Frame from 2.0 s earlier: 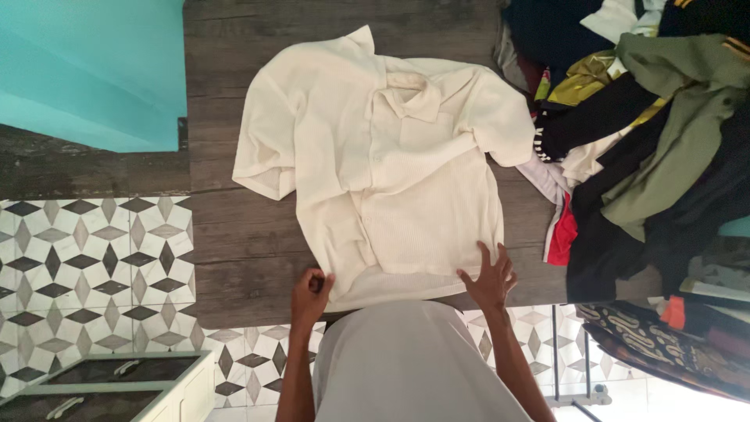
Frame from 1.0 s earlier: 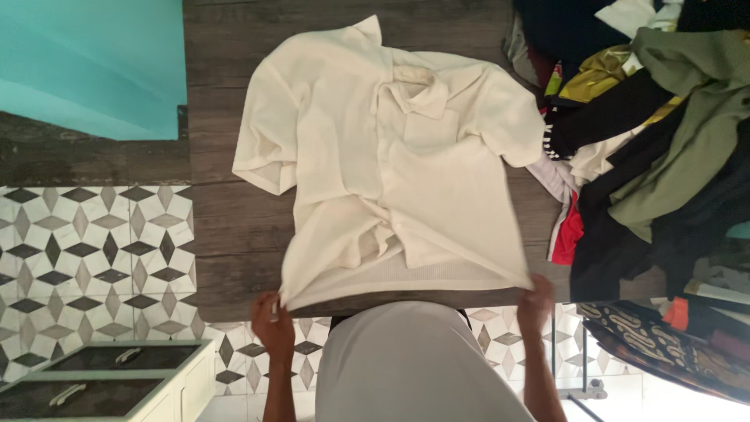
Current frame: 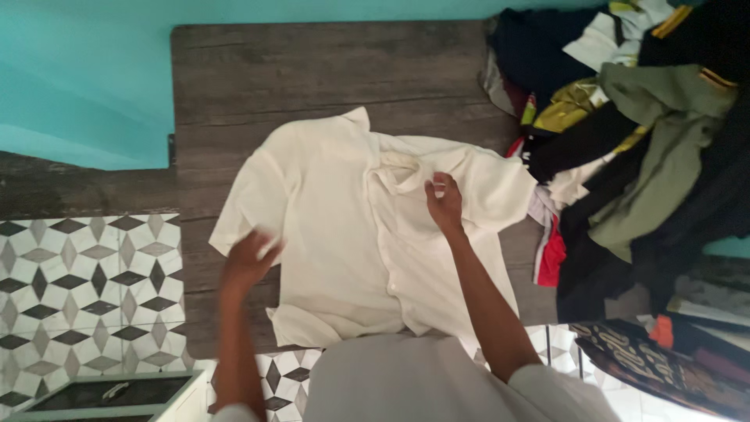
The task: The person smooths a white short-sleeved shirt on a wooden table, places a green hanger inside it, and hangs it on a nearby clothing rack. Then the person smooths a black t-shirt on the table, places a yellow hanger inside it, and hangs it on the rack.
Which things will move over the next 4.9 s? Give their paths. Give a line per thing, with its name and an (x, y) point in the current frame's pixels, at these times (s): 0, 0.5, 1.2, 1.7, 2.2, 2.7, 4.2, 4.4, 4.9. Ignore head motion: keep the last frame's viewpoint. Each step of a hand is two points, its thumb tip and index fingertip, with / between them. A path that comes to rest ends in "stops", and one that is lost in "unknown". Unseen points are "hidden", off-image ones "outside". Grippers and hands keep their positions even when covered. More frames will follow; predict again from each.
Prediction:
white short-sleeved shirt: (382, 237) (380, 238) (391, 235) (387, 235) (380, 228) (379, 212) (380, 209) (383, 212) (380, 191)
left hand: (283, 244)/(270, 238) (352, 103)/(335, 117) (371, 204)/(351, 162) (369, 200)/(360, 191) (316, 128)/(306, 110) (303, 89)/(299, 95) (317, 108)/(293, 92) (346, 119)/(325, 125) (318, 88)/(308, 64)
right hand: (425, 184)/(436, 175) (426, 164)/(432, 153) (453, 152)/(455, 154) (435, 194)/(434, 177) (440, 136)/(442, 131) (433, 77)/(422, 71) (438, 108)/(452, 85) (411, 105)/(422, 99) (398, 77)/(405, 53)

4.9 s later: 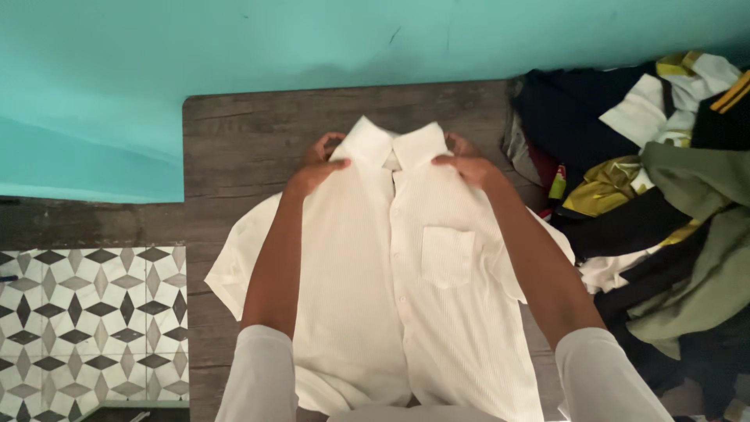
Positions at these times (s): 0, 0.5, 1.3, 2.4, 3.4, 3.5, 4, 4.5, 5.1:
white short-sleeved shirt: (398, 270) (400, 263) (396, 266) (391, 294) (403, 318) (406, 318) (407, 365) (421, 377) (397, 398)
left hand: (352, 164)/(347, 139) (323, 162)/(316, 160) (301, 173)/(294, 165) (307, 304)/(295, 284) (298, 411)/(287, 398) (302, 419)/(296, 412) outside outside (382, 412)/(369, 407)
right hand: (433, 163)/(443, 139) (459, 170)/(465, 162) (482, 169)/(490, 148) (459, 301)/(470, 275) outside/(455, 404) outside/(456, 412) outside outside (565, 389)/(582, 377)

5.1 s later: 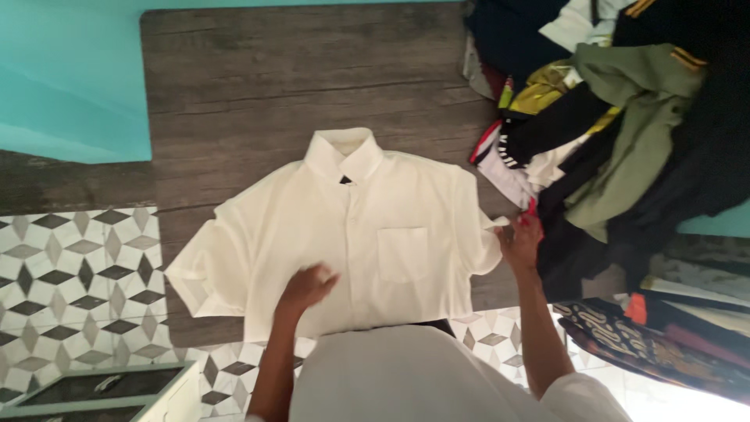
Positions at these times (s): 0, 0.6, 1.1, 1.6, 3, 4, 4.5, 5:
white short-sleeved shirt: (348, 258) (334, 247) (351, 251) (351, 251) (313, 273) (328, 273) (325, 270) (316, 275)
left hand: (339, 278)/(328, 279) (444, 221)/(441, 218) (322, 249)/(321, 247) (210, 255)/(181, 255) (137, 310)/(135, 309) (208, 325)/(190, 323) (180, 349)/(179, 344) (180, 352)/(167, 343)
right hand: (495, 230)/(507, 216) (494, 229)/(508, 222) (494, 231)/(518, 210) (477, 226)/(501, 203) (442, 242)/(469, 216) (420, 284)/(428, 259) stops

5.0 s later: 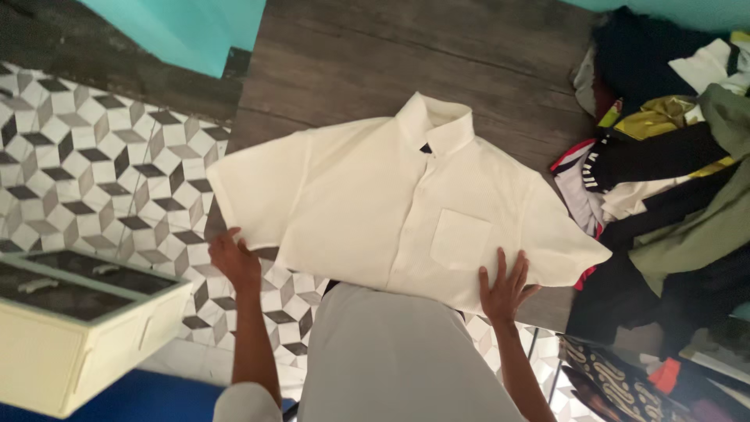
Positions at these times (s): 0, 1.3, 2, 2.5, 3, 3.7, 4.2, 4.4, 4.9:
white short-sleeved shirt: (403, 220) (417, 192) (415, 196) (399, 203) (402, 209) stops
left hand: (244, 241)/(237, 228) (432, 149)/(418, 128) (400, 138)/(401, 143) (377, 150)/(377, 168) (404, 211)/(401, 199) (482, 270)/(485, 260) (633, 362)/(639, 353) outside/(728, 419) outside
right hand: (482, 270)/(501, 251) (450, 120)/(462, 106) (492, 130)/(502, 121) (460, 191)/(476, 169) (447, 228)/(464, 205) (528, 314)/(556, 300) (664, 415)/(695, 415) outside outside

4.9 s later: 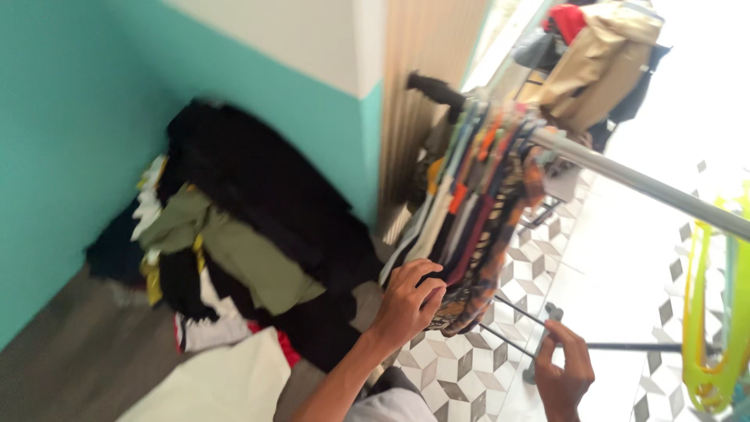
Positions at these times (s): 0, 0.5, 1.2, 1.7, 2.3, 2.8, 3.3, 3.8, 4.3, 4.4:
lime green plastic hanger: (703, 305) (703, 305) (703, 305) (703, 305) (735, 272) (723, 258) (631, 267) (572, 302) (515, 272) (489, 261)
left hand: (442, 292)/(441, 288) (560, 278)/(561, 274) (730, 325)/(732, 312) outside outside outside/(749, 273) (660, 290)/(657, 276) (577, 311)/(595, 297) (456, 298)/(488, 277) (420, 289)/(440, 267)
right hand: (550, 336)/(551, 324) (623, 332)/(636, 318) outside outside outside outside (653, 321)/(690, 312) (575, 363)/(644, 309) (552, 313)/(601, 281) (521, 310)/(565, 275)

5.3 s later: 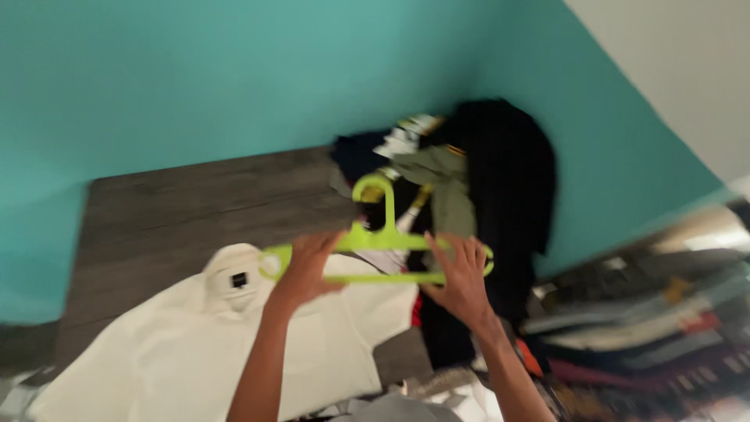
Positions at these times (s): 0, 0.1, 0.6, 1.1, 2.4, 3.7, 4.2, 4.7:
white short-sleeved shirt: (240, 349) (240, 349) (240, 349) (240, 349) (270, 371) stops
lime green plastic hanger: (375, 251) (358, 263) (328, 308) (320, 312) (330, 285) (250, 300) (256, 297) (257, 298)
left hand: (345, 286)/(343, 230) (332, 306)/(326, 252) (315, 351)/(297, 302) (288, 352)/(264, 321) (254, 301)/(246, 296) (291, 317)/(284, 264) (283, 305)/(294, 270) (283, 307)/(294, 274)
right hand: (422, 282)/(427, 235) (407, 292)/(409, 244) (377, 329)/(367, 289) (355, 340)/(354, 296) (361, 304)/(352, 268) (290, 320)/(288, 277) (298, 311)/(303, 302) (322, 299)/(330, 299)

